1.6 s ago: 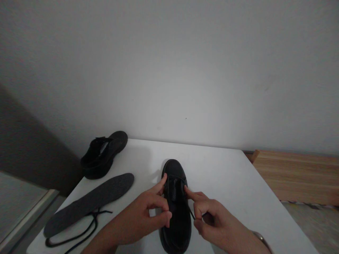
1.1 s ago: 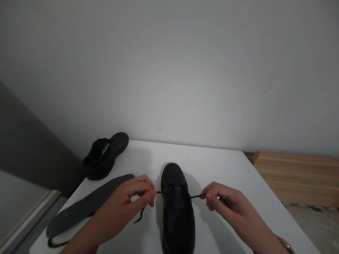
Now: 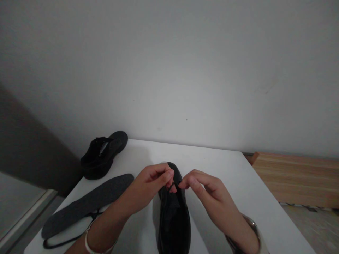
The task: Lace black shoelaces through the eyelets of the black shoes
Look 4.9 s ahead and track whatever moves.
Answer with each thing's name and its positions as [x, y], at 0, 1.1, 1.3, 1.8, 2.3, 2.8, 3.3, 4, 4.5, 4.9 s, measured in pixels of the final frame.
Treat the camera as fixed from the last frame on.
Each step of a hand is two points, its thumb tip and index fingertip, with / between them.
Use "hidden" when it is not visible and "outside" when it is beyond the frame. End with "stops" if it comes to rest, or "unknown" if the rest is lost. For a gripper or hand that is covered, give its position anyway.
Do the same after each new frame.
left hand: [176, 171]/[172, 188] [176, 185]/[186, 189] [173, 189]/[190, 187] [160, 173]/[167, 177] [114, 161]/[120, 156] [101, 162]/[105, 165] [145, 184]/[145, 186] [161, 191]/[162, 195] [161, 192]/[164, 194] [159, 193]/[162, 196]
right hand: [186, 177]/[179, 190] [178, 175]/[178, 176] [179, 176]/[180, 176] [189, 171]/[186, 176] [222, 163]/[211, 158] [238, 168]/[229, 167] [211, 178]/[204, 178] [193, 190]/[190, 194] [188, 193]/[184, 195] [187, 192]/[181, 194]

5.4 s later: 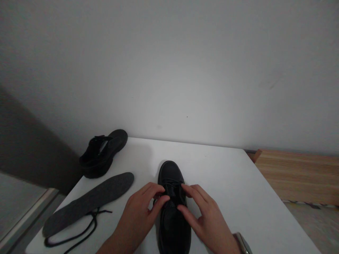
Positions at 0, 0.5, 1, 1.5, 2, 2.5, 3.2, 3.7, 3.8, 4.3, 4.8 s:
black shoelace: [172, 183] [173, 183] [173, 184] [173, 191] [173, 193] [175, 192] [178, 185] [169, 188] [170, 190] [169, 192] [171, 193]
left hand: [166, 196]/[167, 194] [165, 196]/[171, 198] [166, 192]/[172, 195] [152, 179]/[160, 180] [155, 168]/[159, 169] [176, 179]/[182, 179] [178, 183]/[182, 183] [153, 172]/[154, 157] [147, 173]/[150, 167] [134, 175]/[134, 176] [155, 200]/[159, 203]
right hand: [181, 205]/[179, 188] [185, 199]/[175, 197] [184, 194]/[174, 193] [217, 180]/[214, 179] [216, 177]/[214, 177] [182, 180]/[176, 184] [179, 178]/[171, 175] [194, 169]/[190, 175] [198, 171]/[195, 177] [208, 176]/[205, 184] [193, 198]/[192, 201]

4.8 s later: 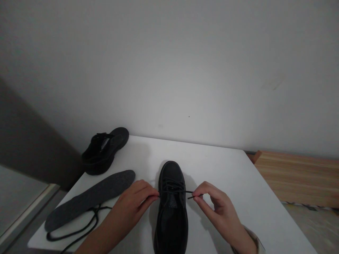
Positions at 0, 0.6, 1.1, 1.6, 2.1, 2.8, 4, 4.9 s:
black shoelace: [173, 190] [174, 189] [174, 189] [174, 188] [173, 188] [177, 192] [180, 190] [177, 188]
left hand: [157, 197]/[161, 200] [163, 198]/[166, 201] [164, 199]/[168, 198] [161, 204]/[172, 196] [165, 201]/[172, 205] [179, 187]/[182, 191] [180, 194]/[181, 204] [181, 206]/[182, 207]
right hand: [195, 196]/[193, 199] [191, 198]/[189, 203] [188, 200]/[180, 201] [184, 209]/[172, 197] [180, 202]/[175, 208] [176, 194]/[172, 192] [181, 192]/[177, 181] [181, 193]/[173, 186]

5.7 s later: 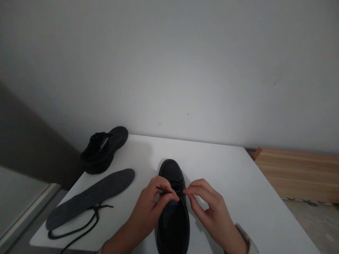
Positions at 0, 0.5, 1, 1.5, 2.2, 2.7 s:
left hand: [172, 193]/[173, 195] [178, 195]/[183, 199] [172, 196]/[177, 198] [172, 197]/[179, 203] [171, 191]/[176, 196] [165, 194]/[170, 202]
right hand: [190, 196]/[182, 195] [184, 200]/[176, 192] [185, 203]/[183, 207] [184, 198]/[177, 190] [178, 186]/[173, 188] [184, 191]/[180, 194]

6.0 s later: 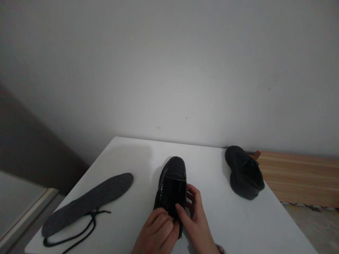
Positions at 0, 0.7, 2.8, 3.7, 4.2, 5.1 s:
black shoe: [171, 193] [172, 203] [174, 205] [172, 202] [173, 203] [176, 200]
left hand: [177, 226]/[182, 225] [123, 190]/[120, 172] [168, 209]/[167, 184] [168, 211]/[168, 185] [165, 211]/[165, 190] outside/[181, 236]

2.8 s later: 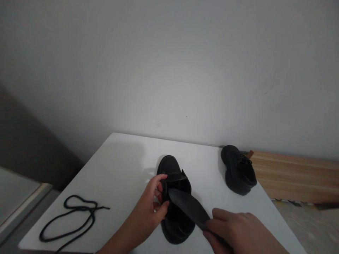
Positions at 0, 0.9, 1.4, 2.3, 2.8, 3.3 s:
black shoelace: [75, 217] [75, 217] [75, 217] [75, 217] [75, 217] [82, 230]
left hand: [169, 203]/[168, 179] [169, 205]/[168, 180] [166, 205]/[166, 184] [178, 246]/[180, 228] [91, 204]/[101, 195] [88, 208]/[96, 208]

